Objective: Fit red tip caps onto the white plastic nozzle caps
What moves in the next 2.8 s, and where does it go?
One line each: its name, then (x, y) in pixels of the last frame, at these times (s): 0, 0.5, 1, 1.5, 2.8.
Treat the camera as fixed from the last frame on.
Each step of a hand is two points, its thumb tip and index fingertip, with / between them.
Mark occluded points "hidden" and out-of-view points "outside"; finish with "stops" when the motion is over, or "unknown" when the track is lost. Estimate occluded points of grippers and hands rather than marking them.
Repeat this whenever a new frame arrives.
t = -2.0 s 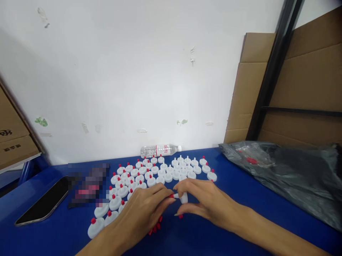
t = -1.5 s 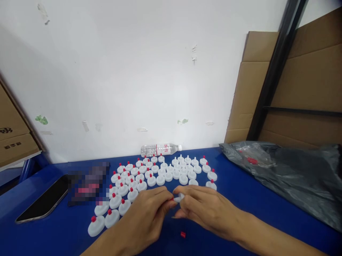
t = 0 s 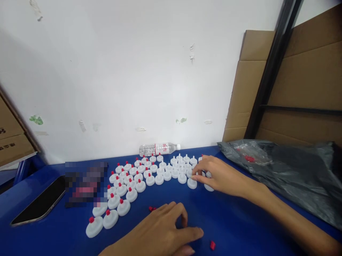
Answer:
white nozzle cap: (192, 183) (192, 183) (192, 183) (188, 177) (182, 192)
left hand: (188, 253)/(204, 237) outside/(207, 250) unknown
right hand: (193, 178)/(193, 178) (193, 182)/(192, 179) (193, 183)/(193, 180) (189, 182)/(183, 179) (183, 199)/(172, 188)

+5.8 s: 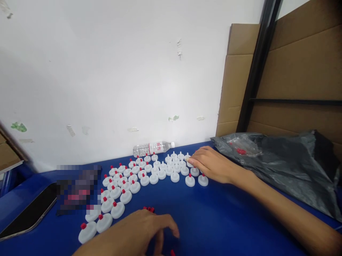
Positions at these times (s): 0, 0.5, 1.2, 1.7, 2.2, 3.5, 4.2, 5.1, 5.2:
white nozzle cap: hidden (190, 159) (184, 162) (176, 179) (174, 188) (185, 166) hidden (188, 165) (188, 165)
red tip cap: (173, 252) (175, 234) hidden hidden (163, 187) hidden hidden hidden hidden
red tip cap: hidden hidden hidden hidden hidden hidden (145, 209) (167, 178) (167, 178)
left hand: outside/(177, 246) (172, 244)/(181, 236) (163, 229)/(169, 231) (157, 186)/(165, 181) (163, 189)/(166, 187) (151, 186)/(154, 192) (141, 208)/(143, 212) (149, 191)/(159, 189) (150, 191)/(161, 186)
right hand: (189, 160)/(198, 171) (188, 160)/(187, 156) (185, 170)/(177, 158) (179, 189)/(172, 174) (176, 200)/(171, 188) (184, 170)/(177, 167) (186, 163)/(189, 172) (187, 157)/(186, 161) (187, 158)/(183, 158)

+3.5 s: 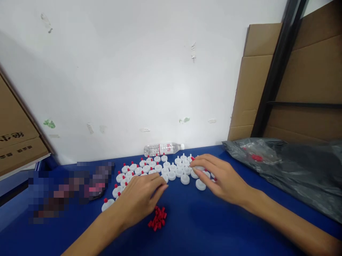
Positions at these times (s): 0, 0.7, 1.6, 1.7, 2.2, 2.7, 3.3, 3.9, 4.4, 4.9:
white nozzle cap: hidden hidden hidden hidden hidden (200, 155) (190, 175) (184, 185) (183, 193) (184, 191)
red tip cap: hidden (157, 207) (178, 179) (178, 179) (178, 179) (172, 189) (170, 187) hidden hidden (175, 196)
left hand: (164, 185)/(166, 191) (153, 205)/(155, 210) (161, 190)/(170, 188) (162, 190)/(171, 186) (162, 190)/(178, 178) (171, 190)/(173, 190) (168, 190)/(171, 191) (174, 189)/(178, 185) (175, 193)/(173, 204) (173, 195)/(164, 204)
right hand: (198, 172)/(190, 168) (198, 165)/(201, 174) (199, 159)/(197, 163) (199, 160)/(194, 160) (197, 161)/(193, 160) (198, 158)/(196, 152) (191, 183)/(184, 171) (187, 194)/(180, 177) (184, 204)/(180, 185) (189, 202)/(178, 200)

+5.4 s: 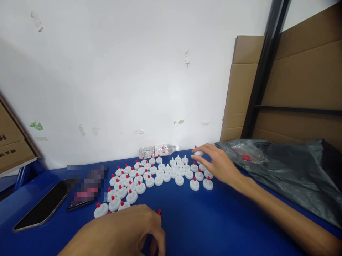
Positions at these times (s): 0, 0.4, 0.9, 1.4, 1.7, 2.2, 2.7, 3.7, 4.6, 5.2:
white nozzle cap: (198, 154) (194, 158) (192, 162) stops
white nozzle cap: (189, 174) (189, 174) (189, 174) (189, 174) (189, 174) (189, 172) (187, 173) (179, 192) (189, 169) (188, 177)
red tip cap: (196, 147) (192, 154) hidden hidden hidden hidden hidden (192, 157) stops
red tip cap: hidden hidden hidden (137, 228) (137, 228) hidden hidden (168, 192) hidden hidden
left hand: outside outside (130, 225)/(134, 221) (142, 218)/(144, 220) (139, 221)/(141, 221) (128, 237)/(133, 237) (160, 182)/(163, 185) (170, 193)/(170, 204) (161, 207)/(163, 210) (165, 204)/(165, 208)
right hand: (195, 156)/(193, 153) (195, 159)/(190, 156) (196, 159)/(190, 159) (192, 164)/(187, 169) (190, 169)/(189, 177) (191, 169)/(190, 178) (186, 178)/(180, 173) (180, 205)/(175, 193) (191, 168)/(184, 168) (189, 169)/(189, 177)

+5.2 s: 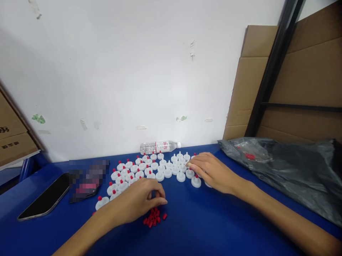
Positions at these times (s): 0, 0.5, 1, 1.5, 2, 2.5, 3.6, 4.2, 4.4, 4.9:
white nozzle cap: hidden (188, 164) (181, 184) (178, 188) (177, 191) (194, 157) hidden hidden hidden hidden
white nozzle cap: (187, 157) (187, 157) (187, 157) (187, 157) (187, 157) (187, 157) (187, 157) (186, 153) (186, 151) (166, 176)
red tip cap: hidden (163, 188) (168, 182) (171, 186) hidden hidden hidden hidden hidden hidden
left hand: (166, 200)/(166, 203) (164, 192)/(165, 192) (167, 184)/(173, 181) (169, 186)/(170, 186) (170, 188)/(167, 203) outside (160, 221)/(166, 224) (165, 185)/(177, 185) (159, 174)/(165, 172) (157, 179)/(164, 177)
right hand: (192, 166)/(191, 173) (190, 165)/(185, 167) (180, 193)/(177, 189) (178, 195)/(183, 197) (180, 197)/(178, 203) (192, 158)/(188, 156) (190, 164)/(186, 166) (184, 156)/(186, 161) (183, 150)/(186, 155) (171, 189)/(171, 185)

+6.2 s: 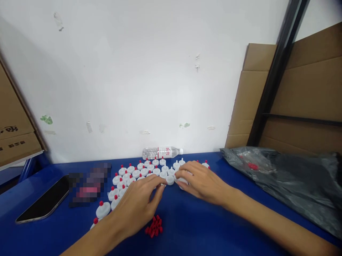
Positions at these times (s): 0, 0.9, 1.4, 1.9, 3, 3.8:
white nozzle cap: (182, 178) (192, 161) hidden hidden (192, 164) (192, 164)
white nozzle cap: (163, 183) (163, 183) (163, 183) (163, 183) (179, 187) (178, 190)
red tip cap: hidden hidden hidden hidden (160, 216) (160, 207)
left hand: (164, 186)/(169, 190) (157, 187)/(160, 192) (155, 184)/(162, 174) (156, 187)/(166, 179) (154, 214)/(162, 214) (156, 208)/(161, 211)
right hand: (178, 181)/(176, 179) (192, 164)/(185, 159) (192, 164)/(187, 162) (190, 165)/(187, 167) (180, 198)/(177, 195) (180, 203)/(171, 198)

